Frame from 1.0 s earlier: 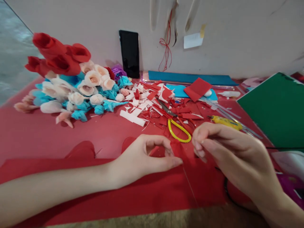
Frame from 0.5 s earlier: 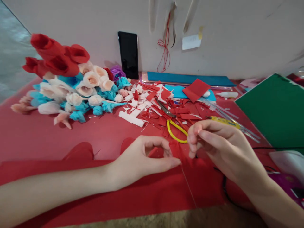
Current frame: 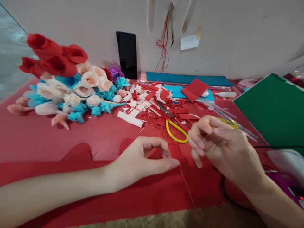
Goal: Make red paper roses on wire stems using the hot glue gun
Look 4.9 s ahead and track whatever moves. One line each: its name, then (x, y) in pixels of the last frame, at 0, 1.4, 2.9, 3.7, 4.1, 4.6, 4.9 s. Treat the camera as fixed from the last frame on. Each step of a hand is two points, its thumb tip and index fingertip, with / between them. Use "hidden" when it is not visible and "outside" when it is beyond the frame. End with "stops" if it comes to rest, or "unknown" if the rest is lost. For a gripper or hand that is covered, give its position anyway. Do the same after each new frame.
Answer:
left hand: (180, 161)/(171, 163) (181, 161)/(176, 158) (181, 162)/(176, 159) (179, 163)/(176, 160) (179, 163)/(176, 160) (180, 161)/(175, 158) (177, 154)/(174, 150)
right hand: (206, 127)/(213, 136) (193, 128)/(199, 129) (190, 135)/(192, 128) (191, 125)/(187, 129) (189, 125)/(185, 124) (188, 129)/(185, 123) (185, 125)/(177, 118)

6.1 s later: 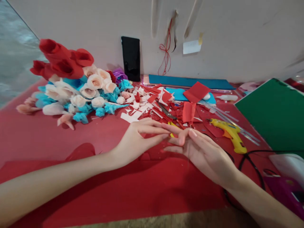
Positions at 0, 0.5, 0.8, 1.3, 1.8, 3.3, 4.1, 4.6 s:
red paper rosebud on wire stem: (189, 114) (183, 116) (186, 114) (184, 116) (180, 122) (186, 119) (190, 120) (184, 125)
left hand: (166, 135)/(171, 136) (163, 133)/(167, 132) (160, 125)/(155, 129) (167, 142)/(168, 135) (172, 155)/(174, 155) (169, 145)/(171, 150) (163, 142)/(161, 149) (164, 130)/(168, 129)
right hand: (190, 128)/(186, 147) (187, 127)/(188, 142) (184, 127)/(179, 139) (174, 141)/(177, 145) (175, 154)/(181, 158) (176, 150)/(178, 151) (184, 137)/(189, 158) (181, 140)/(178, 159)

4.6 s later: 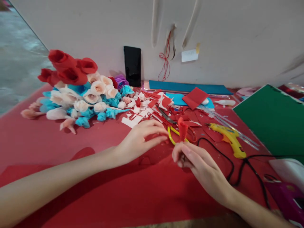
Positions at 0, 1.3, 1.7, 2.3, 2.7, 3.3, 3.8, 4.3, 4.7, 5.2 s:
red paper rosebud on wire stem: (183, 130) (172, 149) (171, 149) (171, 150) (170, 154) (170, 161) (173, 160) (173, 164) (172, 162) (171, 162)
left hand: (164, 135)/(167, 134) (174, 158)/(175, 161) (175, 162)/(179, 159) (175, 163)/(180, 158) (176, 165)/(180, 158) (175, 167)/(179, 165) (177, 168)/(179, 162) (178, 171)/(180, 167) (174, 167)/(179, 165) (173, 166)/(178, 167)
right hand: (180, 145)/(178, 164) (174, 156)/(170, 170) (174, 159)/(175, 177) (174, 163)/(179, 176) (177, 164)/(189, 186) (187, 170)/(200, 179) (188, 168)/(204, 179) (185, 172)/(199, 184) (187, 171)/(194, 183) (188, 170)/(189, 179)

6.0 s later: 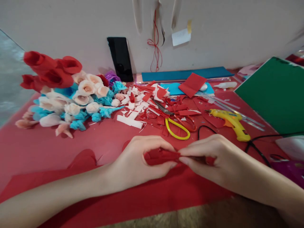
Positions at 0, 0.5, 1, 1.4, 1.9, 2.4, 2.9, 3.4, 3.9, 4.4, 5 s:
red paper rosebud on wire stem: (168, 155) (167, 154) (166, 156) (166, 157) (166, 156) (167, 153) (166, 148) (166, 153) (165, 153) (163, 154) (165, 156)
yellow hot glue gun: (232, 120) (232, 120) (232, 120) (232, 120) (232, 120) (232, 120) (232, 120) (232, 120) (232, 120) (232, 119) (245, 108)
left hand: (173, 160)/(175, 154) (171, 158)/(174, 155) (172, 160)/(174, 157) (171, 161)/(173, 158) (172, 159)/(174, 155) (171, 157)/(172, 154) (169, 153)/(171, 149) (172, 157)/(173, 154) (172, 156)/(174, 153) (169, 156)/(172, 154) (171, 158)/(173, 157)
right hand: (188, 161)/(195, 173) (183, 159)/(194, 173) (183, 155)/(176, 157) (183, 156)/(179, 159) (182, 154)/(181, 160) (185, 149)/(183, 157) (176, 153)/(177, 153) (180, 154)/(177, 156) (180, 153)/(178, 153) (231, 125)/(232, 119) (242, 119)/(243, 115)

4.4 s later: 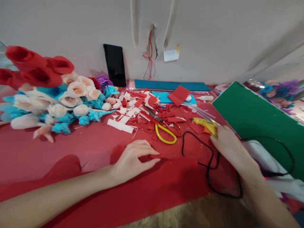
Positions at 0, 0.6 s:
yellow hot glue gun: (209, 126) (219, 118)
right hand: (208, 131)/(210, 126) (216, 126)/(217, 123)

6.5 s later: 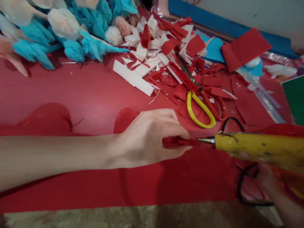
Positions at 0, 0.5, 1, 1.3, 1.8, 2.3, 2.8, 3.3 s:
red paper rosebud on wire stem: (181, 142) (178, 141) (177, 141) (179, 142) (178, 144) (181, 147) (181, 147) (183, 148)
left hand: (189, 146)/(188, 144) (188, 145)/(189, 144) (191, 146)/(190, 144) (194, 147)/(192, 144) (189, 148)/(194, 147) (189, 150)/(194, 149) (189, 151)/(191, 152) (191, 152)/(195, 150)

